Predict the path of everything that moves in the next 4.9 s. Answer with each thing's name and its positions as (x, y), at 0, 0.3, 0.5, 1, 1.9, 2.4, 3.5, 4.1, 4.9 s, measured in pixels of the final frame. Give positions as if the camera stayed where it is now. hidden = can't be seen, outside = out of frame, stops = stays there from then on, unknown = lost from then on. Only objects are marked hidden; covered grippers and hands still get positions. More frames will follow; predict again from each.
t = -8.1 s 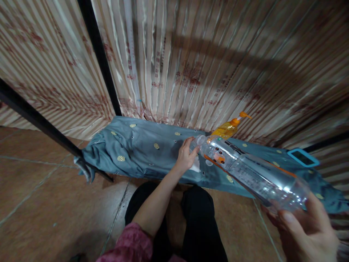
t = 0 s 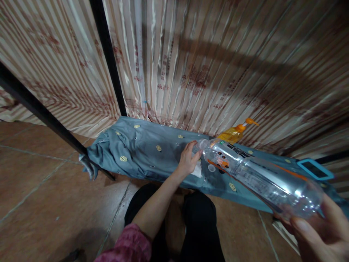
large clear plastic bottle with orange label: hidden (259, 178) (259, 179) (259, 180) (259, 180) (262, 181) (267, 181) (268, 179) (269, 178)

